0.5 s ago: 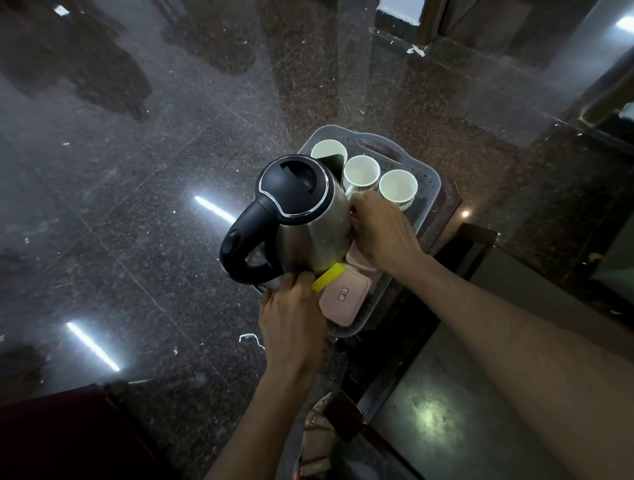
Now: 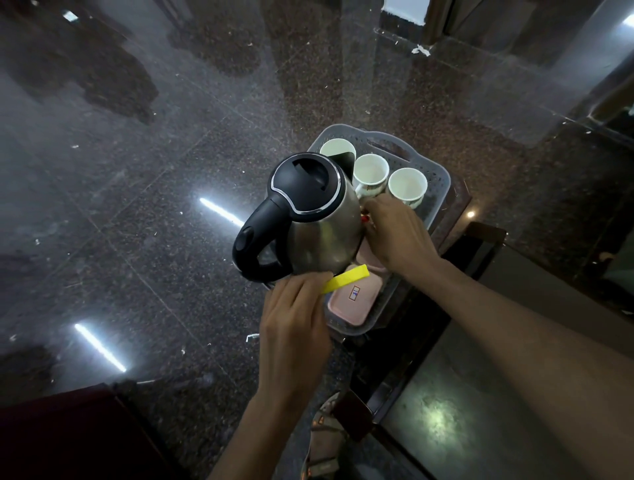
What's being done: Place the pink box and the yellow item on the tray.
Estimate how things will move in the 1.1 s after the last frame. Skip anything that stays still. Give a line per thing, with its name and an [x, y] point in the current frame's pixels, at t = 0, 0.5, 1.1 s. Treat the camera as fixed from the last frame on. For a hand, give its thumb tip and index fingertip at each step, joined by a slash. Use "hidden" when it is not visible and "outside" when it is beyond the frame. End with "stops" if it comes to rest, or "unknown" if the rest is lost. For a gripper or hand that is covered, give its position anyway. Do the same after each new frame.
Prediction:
yellow stick-shaped item: [345, 279] [244, 147] hidden
left hand: [318, 295]/[328, 279] [240, 173]/[238, 150] [267, 217]/[264, 217]
right hand: [372, 222]/[370, 217] [391, 206]/[385, 199] [442, 257]/[433, 244]

